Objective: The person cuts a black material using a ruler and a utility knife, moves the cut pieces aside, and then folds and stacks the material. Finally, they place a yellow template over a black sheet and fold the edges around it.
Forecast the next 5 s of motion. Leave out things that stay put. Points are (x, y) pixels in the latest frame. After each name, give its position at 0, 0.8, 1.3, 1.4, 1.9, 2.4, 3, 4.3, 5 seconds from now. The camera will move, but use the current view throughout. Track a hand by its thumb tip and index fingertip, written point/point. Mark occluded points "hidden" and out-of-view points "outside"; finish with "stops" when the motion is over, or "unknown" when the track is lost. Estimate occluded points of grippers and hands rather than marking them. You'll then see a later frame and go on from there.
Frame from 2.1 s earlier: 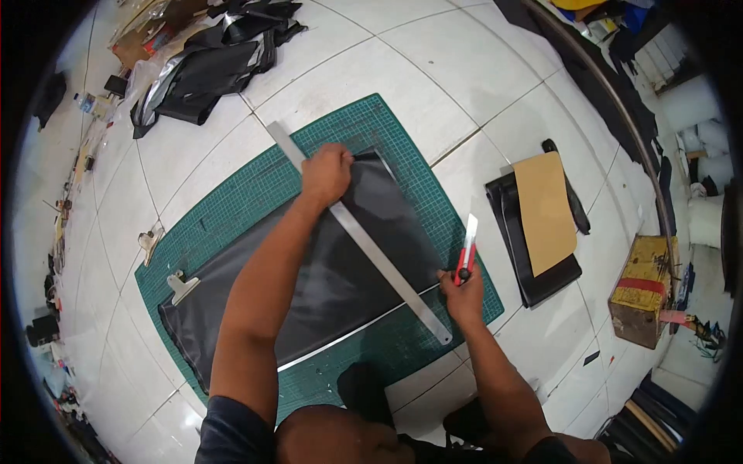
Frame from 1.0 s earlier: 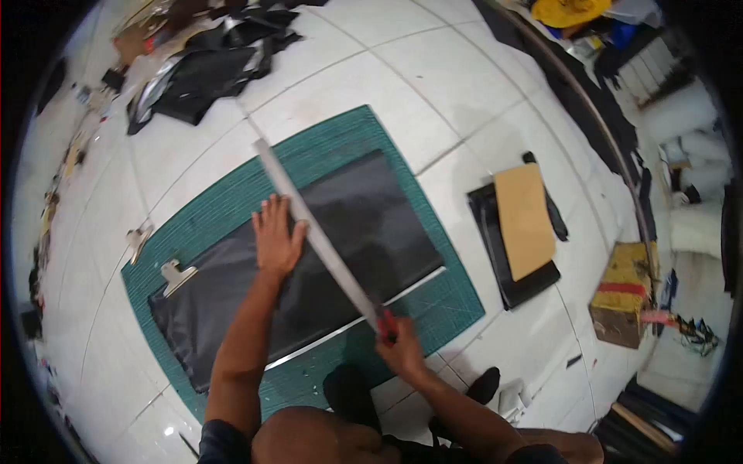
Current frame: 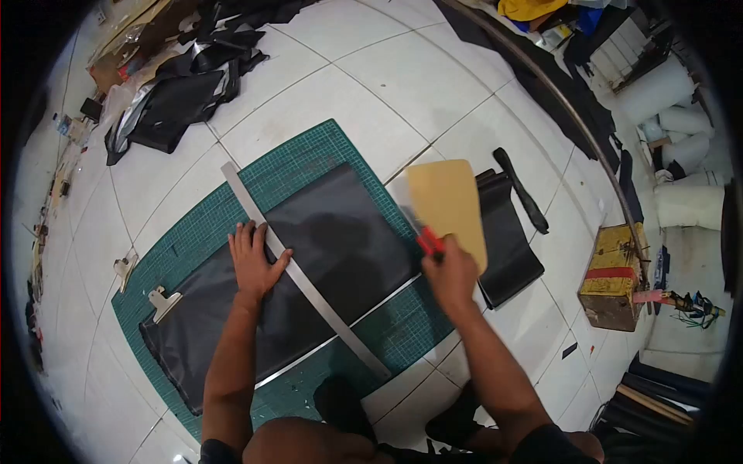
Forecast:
red utility knife: (425, 237) (449, 284) (448, 290) stops
yellow template: (448, 213) (348, 245) stops
left hand: (287, 252)/(261, 225) (314, 273)/(290, 235) (311, 271)/(292, 230) stops
right hand: (425, 258)/(439, 247) (440, 295)/(455, 289) (402, 271)/(419, 259) (401, 270)/(416, 259) (401, 266)/(413, 256) (402, 265)/(413, 256) (401, 264)/(415, 256) (387, 237)/(392, 229) (386, 235)/(391, 224)

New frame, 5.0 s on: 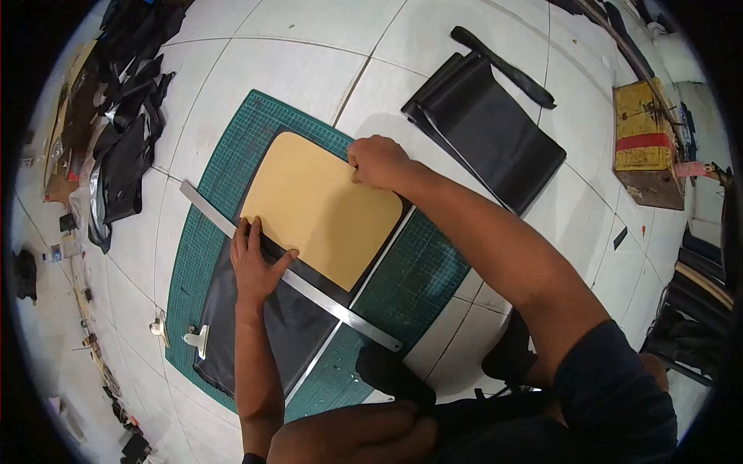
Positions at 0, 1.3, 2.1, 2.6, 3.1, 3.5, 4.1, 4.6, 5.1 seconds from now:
long steel ruler: (287, 276) (283, 276) (273, 267) (275, 257) (280, 259) (283, 261) (281, 261) (275, 258) (260, 248)
red utility knife: (455, 214) (455, 214) hidden hidden hidden hidden (464, 191) (263, 224) (252, 225)
yellow template: (322, 209) (312, 210) (318, 209) (321, 208) (320, 212) (322, 175) (323, 162) stops
left hand: (293, 255)/(255, 219) (293, 255)/(253, 219) (290, 280)/(236, 245) (289, 269)/(236, 233) (294, 275)/(238, 232) stops
right hand: (358, 180)/(358, 165) (326, 216)/(301, 192) (329, 249)/(275, 215) (330, 250)/(274, 215) (330, 248)/(274, 216) (330, 210)/(277, 179) (454, 215)/(467, 201) (277, 253)/(277, 234) (262, 245)/(266, 233)

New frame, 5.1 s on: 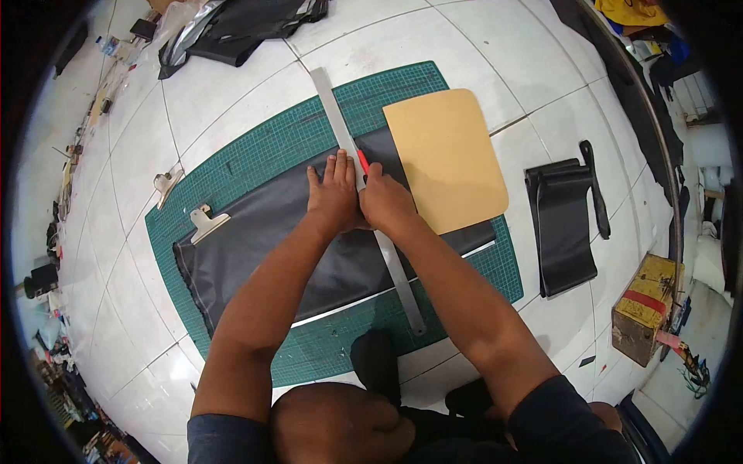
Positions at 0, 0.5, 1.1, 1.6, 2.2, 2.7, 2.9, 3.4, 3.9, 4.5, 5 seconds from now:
long steel ruler: (360, 186) (373, 209) (374, 214) (374, 215) (373, 213) (376, 213) (376, 213) (375, 215) (341, 222) stops
red utility knife: (362, 161) (385, 216) (431, 317) (488, 255) (517, 227) (616, 275) (598, 280) (496, 262) (409, 270) (398, 228) (447, 205)
long black sheet with clip: (333, 253) (333, 253) (333, 253) (333, 253) (333, 253) (333, 253) (333, 253) (333, 253) (333, 253) (286, 245) (329, 232)
black rectangular piece: hidden hidden hidden (413, 227) (427, 214) (568, 220) (563, 225) stops
left hand: (370, 228)/(347, 158) (369, 228)/(347, 156) (370, 229)/(347, 156) (370, 232)/(347, 157) (369, 229)/(346, 159) (370, 231)/(346, 158) (370, 231)/(346, 158) (374, 209)/(350, 156) (310, 215)/(292, 176) (216, 302)/(203, 305) (243, 290)/(231, 288)
right hand: (369, 185)/(376, 178) (391, 248)/(399, 234) (440, 344)/(449, 332) (462, 244)/(477, 251) (485, 233)/(504, 232) (595, 271)/(602, 270) (579, 270)/(587, 274) (466, 280)/(486, 274) (398, 299)/(416, 288) (384, 260)/(404, 248) (438, 235)/(455, 226)

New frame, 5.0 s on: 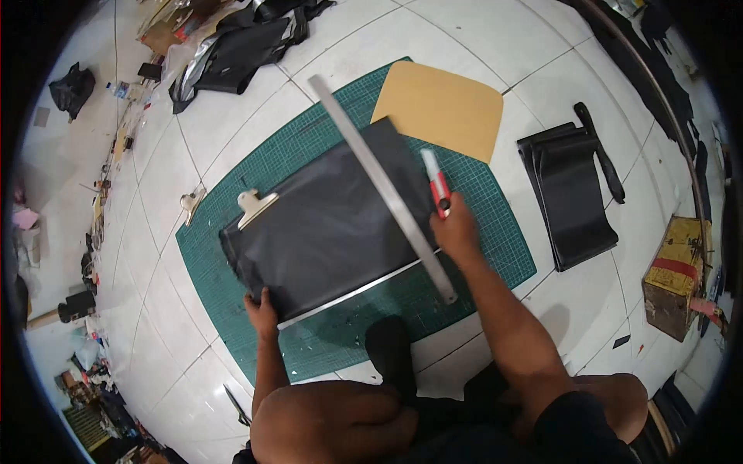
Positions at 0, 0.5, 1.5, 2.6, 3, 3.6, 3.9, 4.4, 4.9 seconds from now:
long steel ruler: (389, 190) (405, 166) (350, 198) (351, 194) (352, 198) (343, 220) stops
red utility knife: (438, 187) (437, 186) (398, 258) (474, 80) (519, 63) (469, 186) (521, 208) stops
yellow template: (441, 108) (441, 108) (441, 108) (452, 114) (450, 92) (401, 165) (404, 177) (403, 179) (408, 181)
long black sheet with clip: (329, 224) (353, 206) (328, 253) stops
left hand: (264, 288)/(254, 288) (294, 278)/(266, 262) unknown
right hand: (433, 216)/(448, 205) (437, 212)/(453, 202) (393, 273)/(409, 261) (474, 113)/(485, 86) (511, 89)/(517, 75) (458, 204)/(476, 199) (516, 215)/(532, 207) (441, 184)/(455, 165) (448, 181)/(446, 162)

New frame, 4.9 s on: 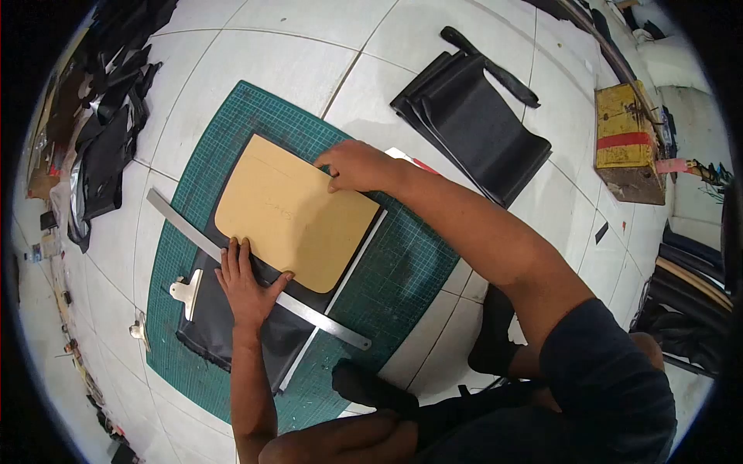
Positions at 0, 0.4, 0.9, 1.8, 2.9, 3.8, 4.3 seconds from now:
long steel ruler: (260, 285) (260, 285) (260, 285) (260, 285) (260, 285) (248, 276) (247, 268)
yellow template: (295, 212) (294, 211) (293, 212) (293, 212) (286, 213) (276, 223) (277, 225)
left hand: (289, 277)/(244, 240) (289, 276)/(243, 239) (288, 275)/(242, 239) (290, 275)/(243, 237) (287, 274)/(241, 240) (260, 296)/(210, 261) (262, 288)/(209, 251)
right hand: (334, 191)/(322, 171) (333, 191)/(323, 174) (308, 183)/(287, 158) (309, 182)/(290, 161) (306, 177)/(289, 167) (301, 252)/(245, 218) (300, 250)/(244, 218)

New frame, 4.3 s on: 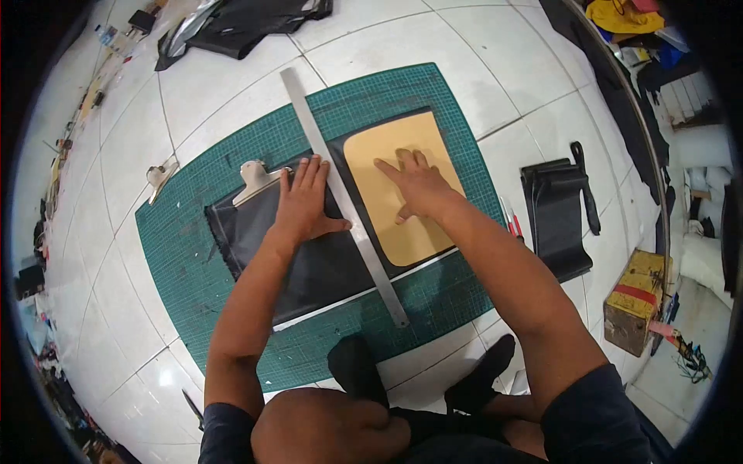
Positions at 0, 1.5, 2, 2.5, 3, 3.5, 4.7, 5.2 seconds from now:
yellow template: (403, 188) (401, 190) (401, 190) (403, 188) (404, 189) (406, 188) (420, 165) (433, 148)
left hand: (345, 227)/(323, 162) (351, 220)/(335, 153) (354, 220)/(334, 153) (356, 225)/(337, 163) (358, 233)/(336, 165) stops
right hand: (405, 220)/(378, 162) (406, 221)/(378, 162) (403, 220)/(377, 163) (403, 222)/(378, 163) (403, 221)/(378, 162) (403, 221)/(378, 162) (416, 188)/(402, 137) (509, 236)/(519, 233)

